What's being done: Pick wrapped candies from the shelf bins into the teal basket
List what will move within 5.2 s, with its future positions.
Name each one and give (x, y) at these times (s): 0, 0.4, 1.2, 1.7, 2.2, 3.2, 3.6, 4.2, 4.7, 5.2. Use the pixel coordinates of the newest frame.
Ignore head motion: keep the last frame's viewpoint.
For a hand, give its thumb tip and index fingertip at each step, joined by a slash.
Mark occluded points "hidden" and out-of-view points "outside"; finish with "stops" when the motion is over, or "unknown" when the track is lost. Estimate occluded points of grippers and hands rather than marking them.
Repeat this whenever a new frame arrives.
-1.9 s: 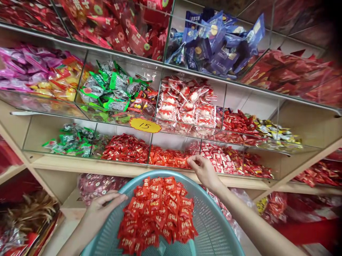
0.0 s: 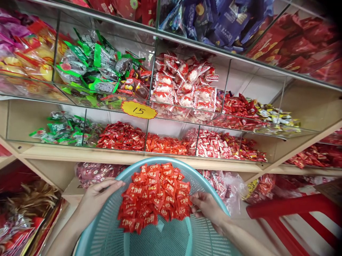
right hand: (189, 196)/(192, 202) (189, 194)/(192, 201) (193, 171)/(196, 178) (182, 144)/(182, 146) (182, 142)/(183, 144) (198, 179)/(197, 187) (196, 184)/(196, 193) (191, 180)/(191, 190) (191, 172)/(193, 179) (166, 144)/(167, 146)

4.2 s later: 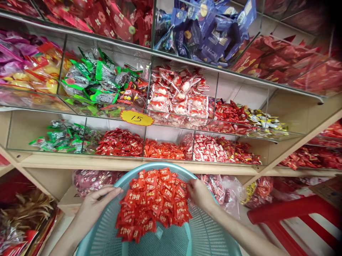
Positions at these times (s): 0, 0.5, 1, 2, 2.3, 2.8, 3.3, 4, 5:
red-orange wrapped candy: hidden hidden hidden (169, 147) (181, 165) (183, 190) (182, 195) (183, 196) hidden
right hand: (189, 185)/(189, 195) (189, 177)/(191, 183) (164, 149)/(165, 152) (170, 146)/(170, 150) (188, 165)/(187, 171) (187, 189)/(188, 196) (187, 193)/(186, 200) (188, 194)/(188, 201) (165, 154)/(165, 152)

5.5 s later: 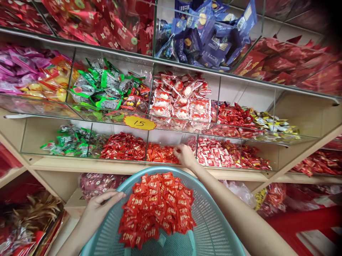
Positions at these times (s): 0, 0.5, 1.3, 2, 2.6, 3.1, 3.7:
red-orange wrapped candy: (174, 152) (189, 187) (186, 193) (185, 193) (185, 191) hidden hidden
right hand: (175, 151)/(174, 154) (196, 187)/(194, 189) (189, 194)/(190, 199) (188, 192)/(189, 199) (190, 186)/(192, 194) (170, 158)/(168, 158) (177, 152)/(176, 155)

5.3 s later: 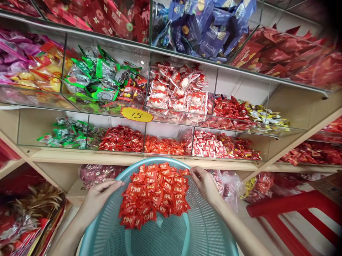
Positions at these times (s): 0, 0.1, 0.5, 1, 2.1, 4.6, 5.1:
teal plastic basket: (158, 220) (158, 219) (158, 218) (158, 219) (159, 216) stops
red-orange wrapped candy: (185, 172) (185, 170) (183, 171) (183, 174) (173, 166) hidden hidden
right hand: (192, 171)/(190, 176) (191, 170)/(190, 174) (190, 171)/(187, 175) (189, 178)/(188, 182) (180, 165)/(178, 168) (207, 186)/(203, 183) (157, 150)/(162, 154)

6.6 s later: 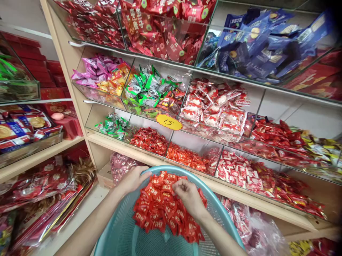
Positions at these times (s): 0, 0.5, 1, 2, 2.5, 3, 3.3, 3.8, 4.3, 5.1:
red-orange wrapped candy: hidden hidden hidden hidden hidden hidden (182, 152) (192, 197) (185, 210) hidden
right hand: (173, 184)/(174, 190) (170, 185)/(171, 192) (174, 187)/(175, 194) (180, 173)/(182, 182) (178, 157)/(184, 159) (179, 158)/(183, 159) (182, 156)/(184, 158) (194, 200)/(195, 200) (189, 217)/(188, 217) (184, 212)/(182, 210)

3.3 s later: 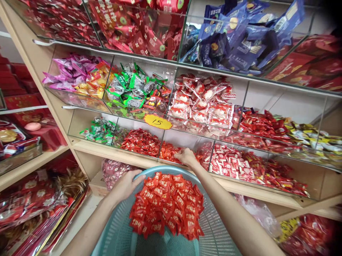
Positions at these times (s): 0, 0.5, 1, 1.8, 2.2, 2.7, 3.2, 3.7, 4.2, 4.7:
red-orange wrapped candy: (176, 151) (188, 196) (183, 210) hidden hidden hidden hidden hidden hidden hidden
right hand: (176, 156)/(178, 157) (191, 199)/(192, 199) (187, 217)/(186, 217) (183, 212)/(181, 210) (181, 210)/(180, 209) (179, 213)/(182, 209) (173, 157)/(174, 158) (177, 152)/(176, 155) (174, 156)/(175, 157) (187, 159)/(187, 163)

